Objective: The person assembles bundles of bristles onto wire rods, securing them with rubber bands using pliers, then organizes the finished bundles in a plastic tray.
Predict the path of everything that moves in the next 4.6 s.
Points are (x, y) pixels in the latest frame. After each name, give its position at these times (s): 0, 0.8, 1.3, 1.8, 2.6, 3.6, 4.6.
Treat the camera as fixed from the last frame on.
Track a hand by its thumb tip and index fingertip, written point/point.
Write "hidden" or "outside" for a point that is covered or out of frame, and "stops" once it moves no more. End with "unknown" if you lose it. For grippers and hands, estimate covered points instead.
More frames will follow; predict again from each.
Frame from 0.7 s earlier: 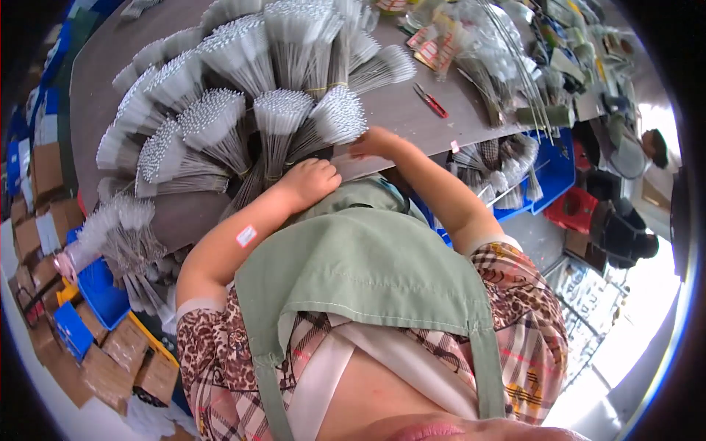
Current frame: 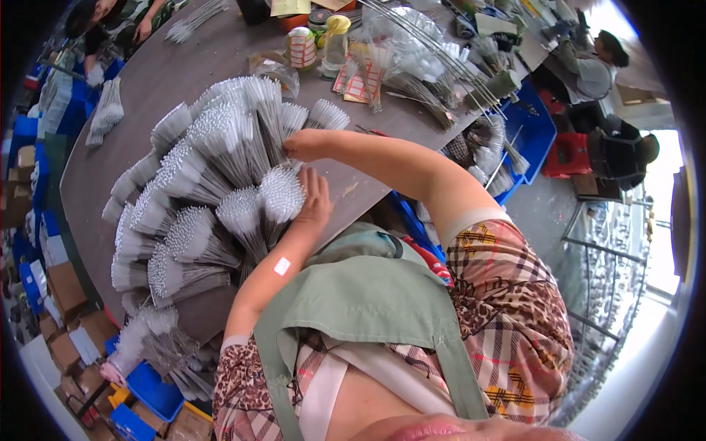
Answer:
single long metal rod: hidden (321, 114) (400, 91) (454, 206) stops
bunch of long metal rods: (432, 51) (432, 51) (432, 51) (432, 51) (418, 33) (456, 12) (592, 249)
bundle of white wire brushes: (280, 201) (243, 207) (239, 206) (250, 193) (253, 197) (264, 191) (283, 189)
left hand: (322, 189)/(319, 178) (290, 177)/(285, 163) (293, 179)/(290, 169) (305, 178)/(304, 173) (308, 190)/(306, 190) (316, 199)/(314, 200) (315, 215)/(309, 214)
right hand: (292, 156)/(291, 154) (353, 91)/(356, 96) (486, 57)/(490, 61) (536, 83)/(543, 89) (456, 81)/(460, 66) (504, 54)/(513, 57) (574, 263)/(573, 271)

